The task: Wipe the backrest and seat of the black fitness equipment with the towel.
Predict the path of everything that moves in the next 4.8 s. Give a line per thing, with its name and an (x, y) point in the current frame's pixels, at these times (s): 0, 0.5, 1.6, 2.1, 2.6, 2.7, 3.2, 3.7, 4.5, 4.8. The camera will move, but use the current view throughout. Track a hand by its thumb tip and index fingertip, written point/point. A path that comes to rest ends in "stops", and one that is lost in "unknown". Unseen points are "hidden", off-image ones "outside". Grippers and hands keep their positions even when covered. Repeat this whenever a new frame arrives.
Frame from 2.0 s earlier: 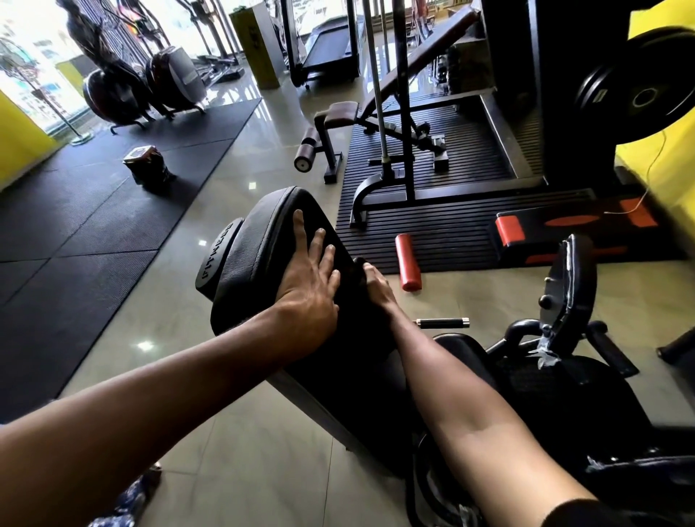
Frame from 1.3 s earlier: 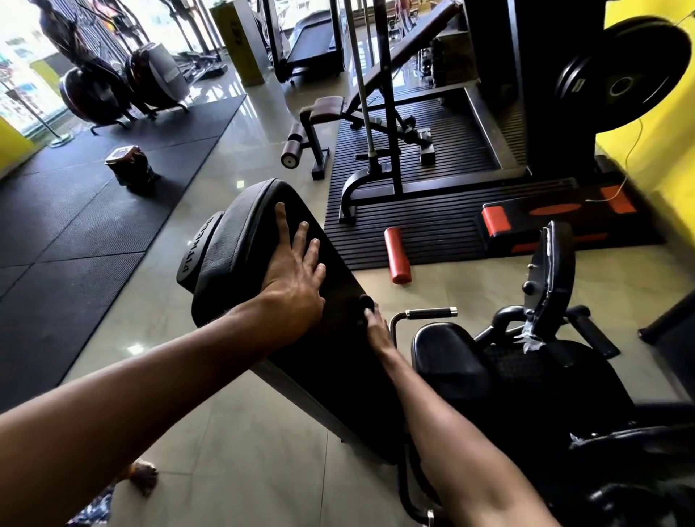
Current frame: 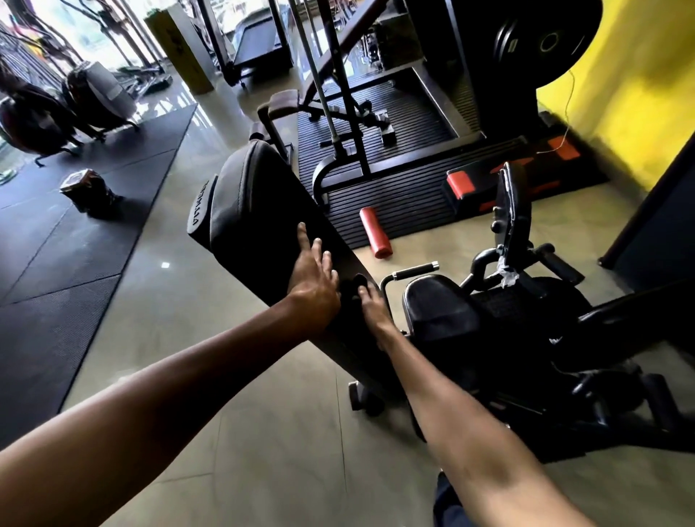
black and purple towel: (359, 291) (374, 325) (367, 358) (350, 325) (355, 277) (350, 273) (356, 265) (370, 285) (360, 263) (371, 274)
left hand: (340, 295)/(336, 261) (339, 306)/(339, 271) (337, 307)/(334, 273) (339, 309)/(332, 275) (350, 305)/(345, 268) (348, 303)/(342, 262) (351, 294)/(338, 252) (355, 292)/(342, 253) (361, 294)/(352, 263) (364, 277)/(350, 252)
right hand: (358, 285)/(360, 278) (378, 318)/(374, 312) (339, 378)/(376, 328) (333, 335)/(346, 301) (346, 283)/(351, 276) (346, 293)/(349, 275) (350, 267)/(358, 256) (360, 284)/(367, 271) (355, 276)/(362, 257) (365, 274)/(370, 266)

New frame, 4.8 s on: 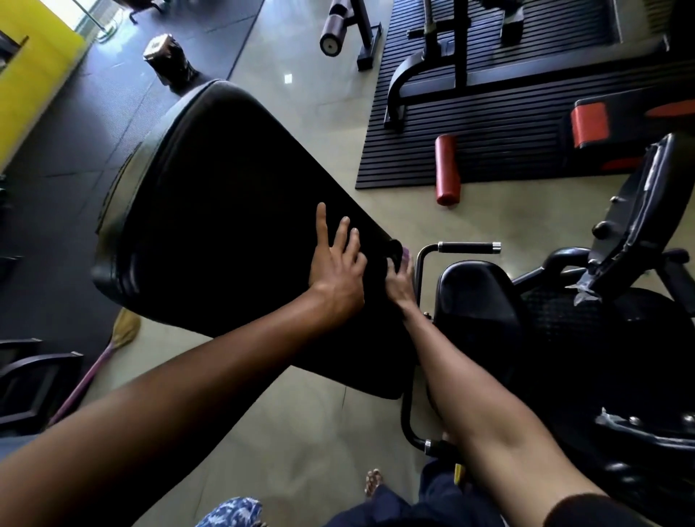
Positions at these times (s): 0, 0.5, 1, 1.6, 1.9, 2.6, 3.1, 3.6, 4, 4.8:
black and purple towel: (395, 259) (396, 259) (397, 260) (405, 257) (410, 252) (405, 265) (401, 248) (411, 257) (413, 296) (411, 313)
left hand: (367, 282)/(363, 240) (368, 254)/(367, 208) (374, 247)/(372, 205) (379, 239)/(368, 206) (383, 239)/(375, 210) (389, 245)/(376, 219) (392, 251)/(379, 220) (393, 253)/(382, 219) (393, 260)/(396, 226) (388, 288)/(392, 259)
right hand: (386, 258)/(399, 246) (388, 258)/(403, 249) (389, 268)/(403, 257) (398, 256)/(408, 250) (385, 225)/(381, 224) (398, 268)/(403, 258) (396, 250)/(397, 243) (411, 255)/(414, 257) (406, 299)/(418, 287) (407, 315)/(416, 309)

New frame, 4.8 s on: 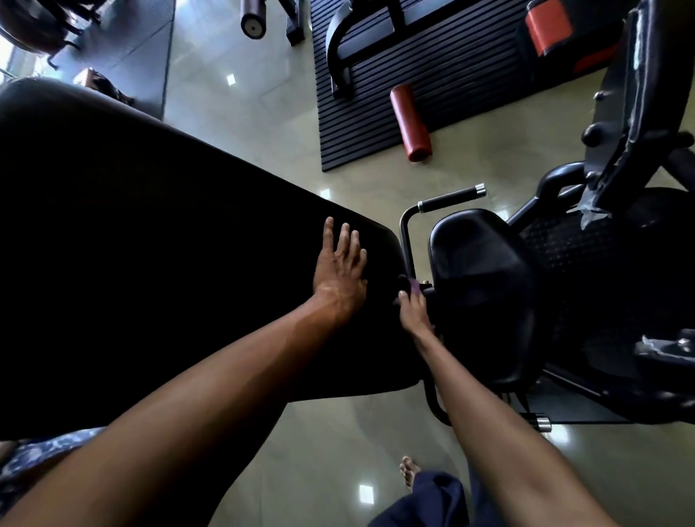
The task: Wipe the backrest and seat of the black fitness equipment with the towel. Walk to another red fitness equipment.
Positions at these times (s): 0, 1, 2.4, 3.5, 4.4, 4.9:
black and purple towel: (406, 289) (401, 346) (405, 378) (435, 408) outside outside
left hand: (368, 273)/(365, 238) (366, 283)/(367, 249) (365, 352)/(360, 303) (386, 340)/(379, 308) (473, 428)/(481, 396) outside
right hand: (402, 293)/(410, 282) (389, 338)/(398, 310) (409, 344)/(420, 335) (419, 348)/(430, 355) (470, 519)/(563, 496) outside

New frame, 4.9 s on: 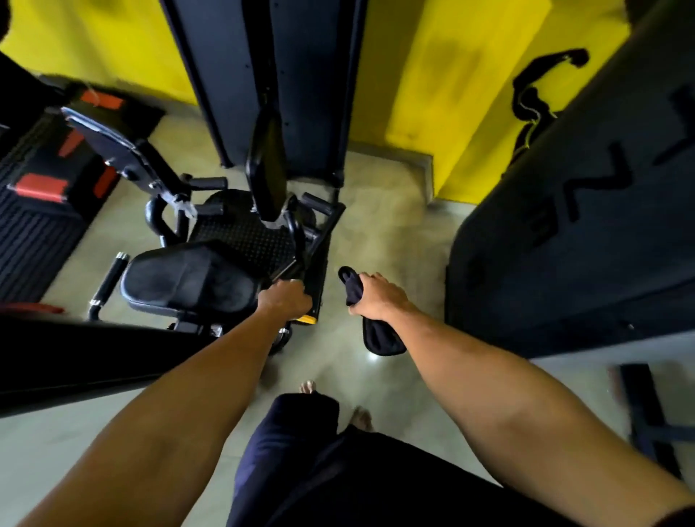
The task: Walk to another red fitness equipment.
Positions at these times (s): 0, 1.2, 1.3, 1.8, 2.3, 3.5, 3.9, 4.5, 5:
black and purple towel: (375, 324) outside outside outside outside outside outside outside outside
left hand: (306, 302)/(302, 297) outside outside outside outside outside outside outside outside
right hand: (351, 313)/(364, 286) outside outside outside outside outside outside outside outside

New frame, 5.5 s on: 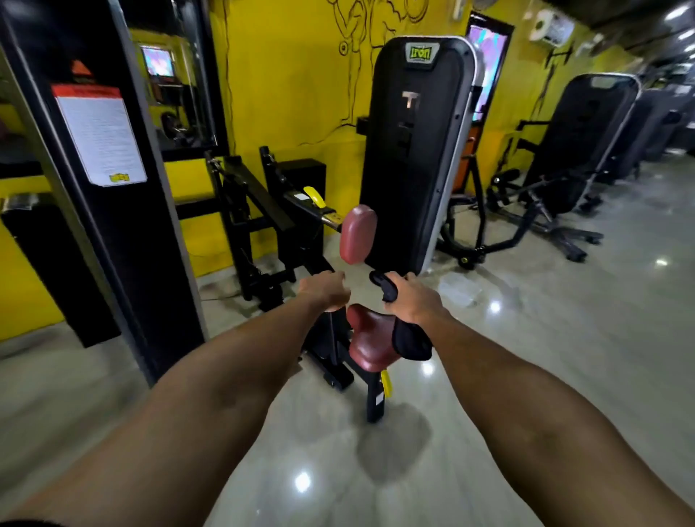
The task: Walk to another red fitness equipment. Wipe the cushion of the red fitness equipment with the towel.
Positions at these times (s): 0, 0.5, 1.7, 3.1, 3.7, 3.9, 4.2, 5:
black and purple towel: (404, 326) (379, 277) (367, 225) (371, 240) (370, 243) (366, 226) (367, 245) (355, 234)
left hand: (345, 286)/(340, 278) (339, 242)/(337, 239) (360, 204)/(365, 203) stops
right hand: (383, 304)/(387, 277) (361, 257)/(367, 237) (374, 203)/(370, 209) (371, 232)/(372, 240) (370, 234)/(370, 243) (363, 223)/(373, 227) (365, 237)/(368, 248) (355, 232)/(361, 236)

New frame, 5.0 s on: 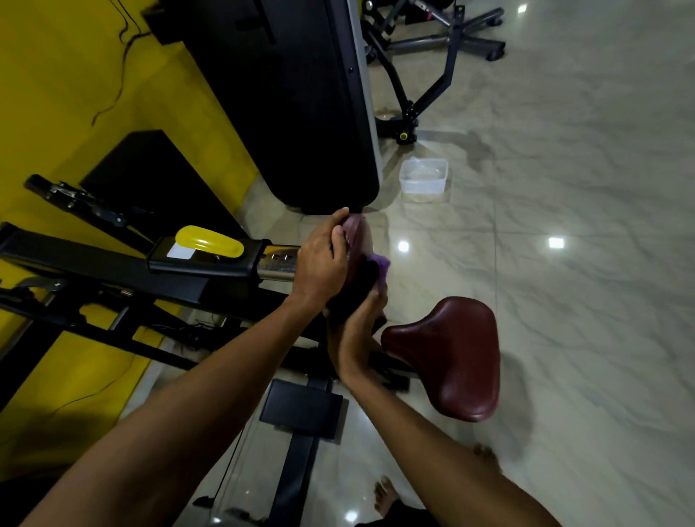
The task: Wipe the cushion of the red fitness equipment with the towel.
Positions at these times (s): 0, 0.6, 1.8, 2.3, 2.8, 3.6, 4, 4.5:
black and purple towel: (361, 286) (383, 273) (377, 274) (361, 244) (383, 286) (412, 308) (468, 335) (492, 368)
left hand: (336, 227)/(343, 211) (335, 227)/(344, 212) (336, 228)/(343, 211) (336, 228)/(342, 212) (337, 229)/(344, 212) (340, 238)/(333, 212) (394, 329)/(358, 295) (454, 391)/(422, 368)
right hand: (361, 286)/(368, 276) (375, 267)/(372, 272) (367, 227)/(357, 242) (362, 214)/(362, 210) (370, 233)/(359, 254) (388, 263)/(396, 274) (427, 300)/(437, 305) (462, 344)/(462, 334)

